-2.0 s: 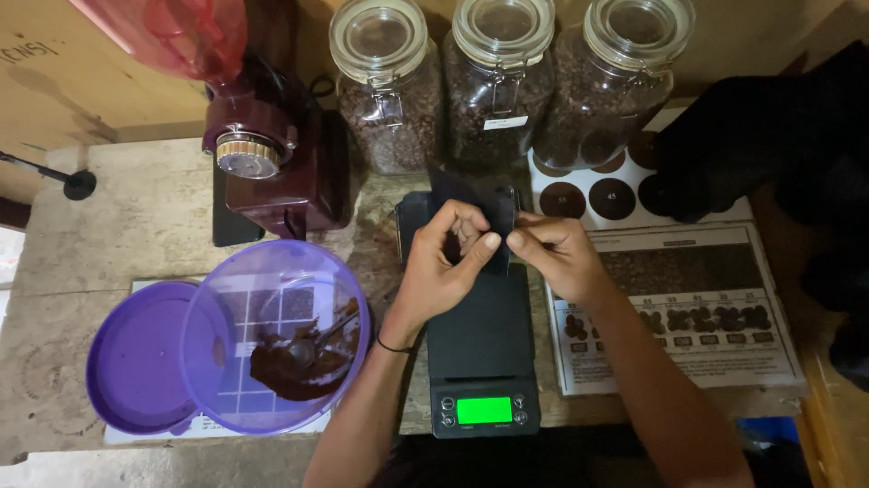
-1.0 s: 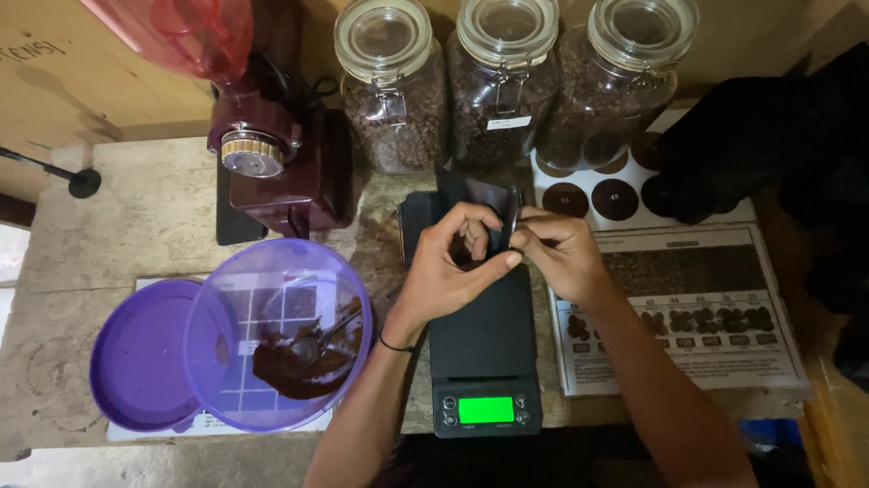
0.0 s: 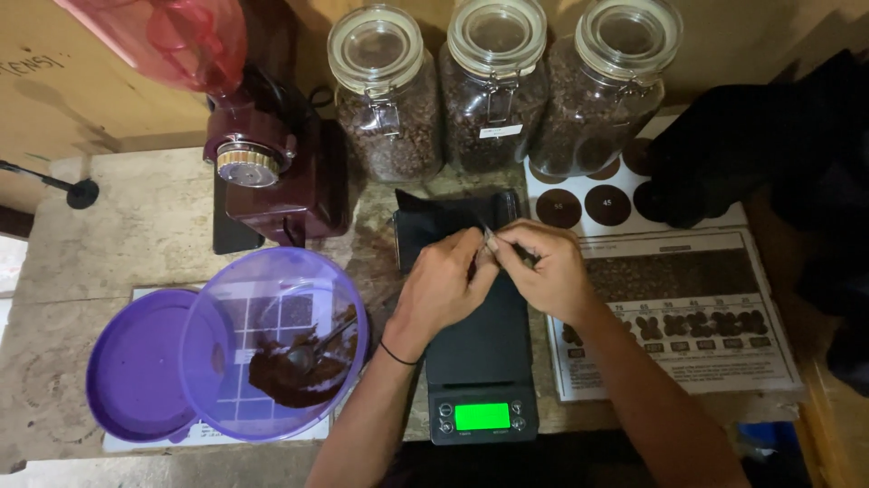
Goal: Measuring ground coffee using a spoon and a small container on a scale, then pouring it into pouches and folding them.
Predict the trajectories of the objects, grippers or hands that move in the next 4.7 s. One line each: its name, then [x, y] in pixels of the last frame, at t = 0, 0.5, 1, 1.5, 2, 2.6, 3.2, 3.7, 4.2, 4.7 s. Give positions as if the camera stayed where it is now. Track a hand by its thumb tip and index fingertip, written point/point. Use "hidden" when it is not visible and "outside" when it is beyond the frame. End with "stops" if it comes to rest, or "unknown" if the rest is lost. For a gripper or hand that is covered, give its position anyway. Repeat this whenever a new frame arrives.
black stand-up pouch: [451, 222] [454, 220] [453, 217] [457, 212] [448, 217] [451, 221] [490, 211] [490, 216] [489, 217] [481, 219]
left hand: [490, 256]/[479, 264] [480, 253]/[471, 275] [488, 243]/[474, 264] [487, 244]/[484, 263] [481, 249]/[475, 275] [471, 247]/[464, 275] [414, 214]/[415, 209] [416, 208]/[417, 200] [426, 212]/[416, 189] [423, 212]/[409, 195]
right hand: [502, 234]/[487, 251] [507, 240]/[507, 256] [493, 251]/[490, 249] [501, 232]/[494, 239] [497, 244]/[492, 248] [499, 247]/[487, 250] [524, 224]/[514, 231] [517, 228]/[517, 222] [523, 226]/[526, 213] [514, 227]/[516, 220]

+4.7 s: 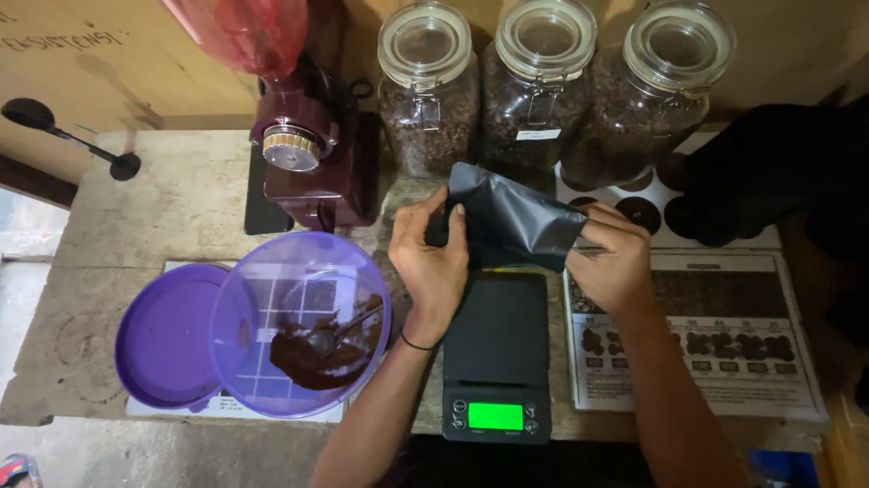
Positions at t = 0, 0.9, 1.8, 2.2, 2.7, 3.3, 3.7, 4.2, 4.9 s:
black stand-up pouch: [513, 220] [546, 217] [544, 218] [522, 219] [514, 218] [510, 224] [529, 223] [537, 222] [557, 226]
left hand: [456, 209]/[444, 191] [464, 208]/[473, 209] [473, 217]/[478, 210] [446, 209]/[450, 194] [461, 212]/[455, 189] [451, 207]/[448, 208] [460, 206]/[461, 214] [469, 215]/[471, 219] [482, 228]/[482, 234]
right hand: [545, 231]/[548, 224] [581, 227]/[585, 230] [576, 224]/[584, 231] [551, 220]/[564, 233] [543, 232]/[548, 224] [552, 230]/[542, 234] [550, 234]/[555, 225] [585, 227]/[592, 236] [595, 222]/[600, 231]

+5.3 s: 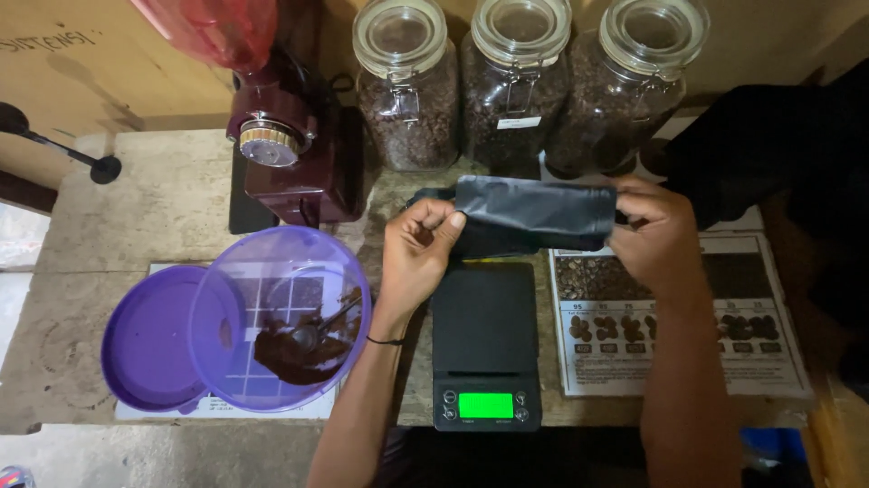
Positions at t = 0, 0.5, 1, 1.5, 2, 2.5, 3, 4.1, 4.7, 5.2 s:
black stand-up pouch: [534, 213] [523, 218] [511, 265] [496, 338] [478, 335] [487, 295] [509, 239] [518, 243] [510, 242] [454, 352]
left hand: [454, 214]/[458, 221] [449, 211]/[452, 225] [529, 312]/[531, 215] [504, 369]/[531, 339] [494, 368]/[513, 290] [515, 299]/[500, 264] [432, 219]/[434, 222] [428, 226]/[442, 250] [427, 250]/[431, 251] [490, 344]/[463, 300]
right hand: [573, 210]/[582, 216] [570, 221]/[579, 212] [555, 273]/[542, 259] [560, 351]/[525, 340] [501, 356]/[515, 338] [521, 313]/[498, 291] [527, 259]/[533, 243] [556, 261]/[566, 236] [577, 260]/[576, 223] [491, 344]/[472, 337]

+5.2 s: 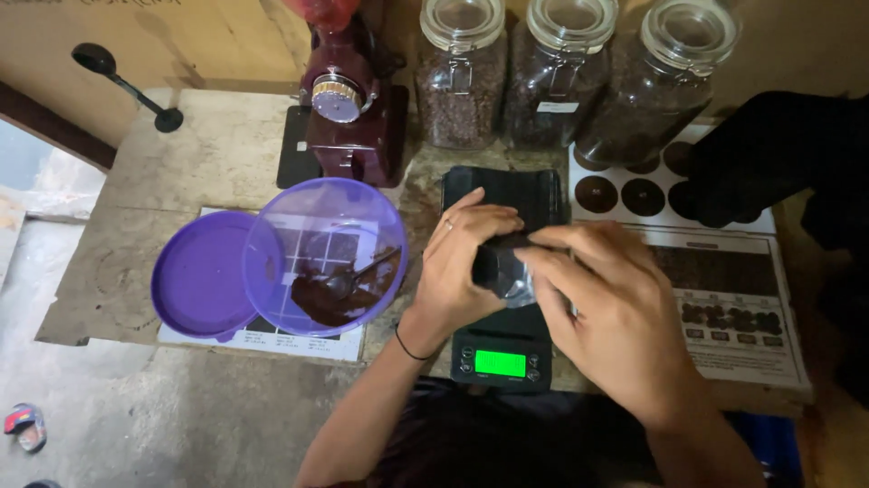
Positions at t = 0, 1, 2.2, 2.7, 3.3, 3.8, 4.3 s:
black stand-up pouch: [502, 268] [456, 309] [250, 364] [260, 352] [267, 338] [274, 336] [292, 341]
dark spoon: [358, 274] [358, 274] [328, 250] [374, 229] [361, 218] [347, 206] [363, 255]
left hand: [534, 267]/[514, 227] [486, 321]/[458, 268] [291, 373]/[262, 321] [304, 359]/[265, 317] [314, 351]/[263, 308] [323, 344]/[264, 298] [338, 347]/[258, 284]
right hand: [538, 260]/[523, 252] [477, 312]/[468, 270] [343, 253]/[332, 250] [362, 216]/[363, 209] [356, 205]/[351, 215] [355, 218]/[356, 222] [350, 265]/[346, 266]

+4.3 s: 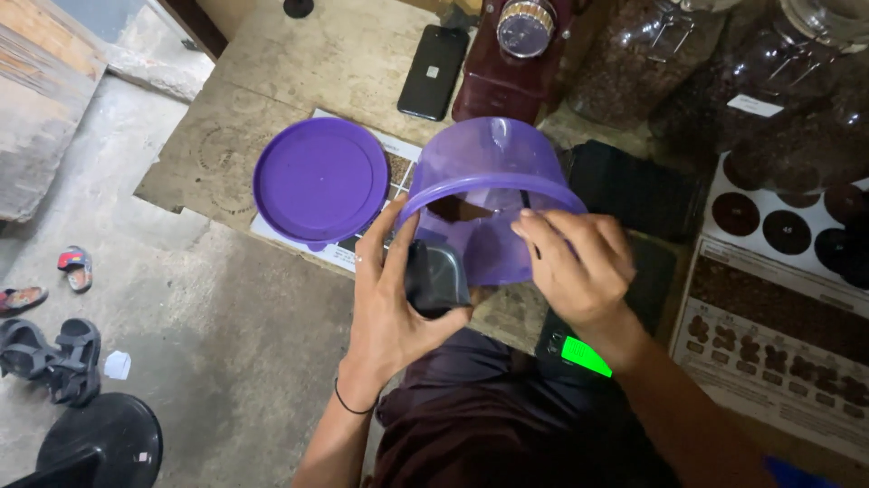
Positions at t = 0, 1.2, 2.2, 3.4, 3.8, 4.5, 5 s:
black stand-up pouch: [436, 278] [442, 292] [446, 273] [436, 277] [428, 281] [440, 290] [448, 295]
translucent purple plastic tub: [492, 201] [504, 205] [508, 201] [497, 203] [498, 196] [509, 199] [514, 205]
dark spoon: [527, 210] [519, 239] [521, 223] [511, 240] [468, 235] [465, 228] [508, 233]
left hand: [476, 298]/[419, 209] [478, 310]/[434, 221] [475, 293]/[434, 210] [466, 288]/[421, 219] [463, 297]/[424, 221] [476, 322]/[435, 227] [481, 328]/[440, 229]
right hand: [522, 218]/[518, 218] [524, 243]/[515, 240] [557, 235]/[549, 226] [549, 265]/[544, 264] [485, 270]/[473, 260] [466, 252]/[474, 253] [529, 269]/[516, 260]

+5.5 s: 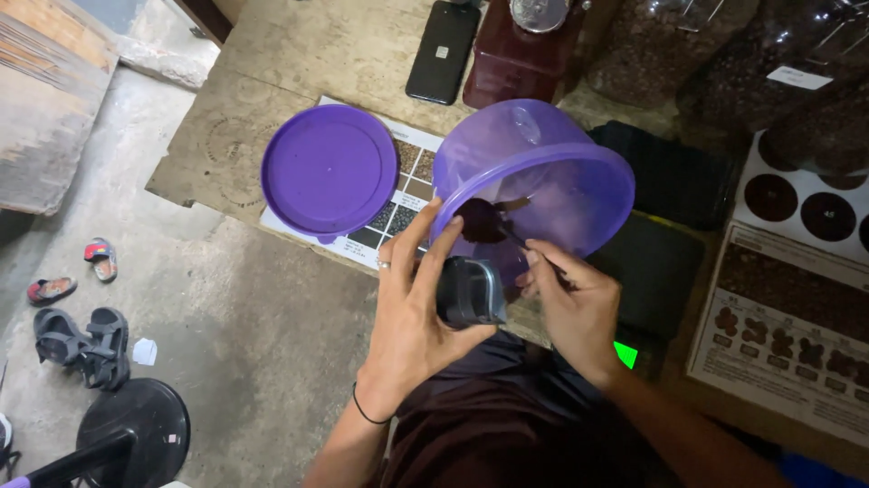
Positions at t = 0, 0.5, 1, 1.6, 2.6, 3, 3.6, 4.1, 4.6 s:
black stand-up pouch: [468, 291] [462, 285] [456, 280] [447, 280] [448, 290] [453, 291] [458, 297] [457, 298] [450, 293]
translucent purple plastic tub: [532, 190] [530, 193] [523, 198] [514, 195] [520, 193] stops
dark spoon: [513, 235] [525, 222] [551, 275] [551, 244] [496, 246] [517, 233] [529, 227] [525, 238] [518, 236]
left hand: [507, 318]/[459, 222] [496, 316]/[453, 219] [492, 302]/[448, 220] [484, 296]/[433, 219] [483, 317]/[439, 225] [490, 320]/[446, 222] [493, 329]/[452, 229] [494, 328]/[450, 231] [483, 326]/[444, 228]
right hand: [534, 254]/[527, 241] [562, 238]/[554, 228] [612, 287]/[601, 275] [601, 281]/[596, 270] [515, 283]/[509, 270] [549, 266]/[526, 252] [552, 268]/[535, 250] [547, 282]/[526, 262] [539, 279]/[521, 260]

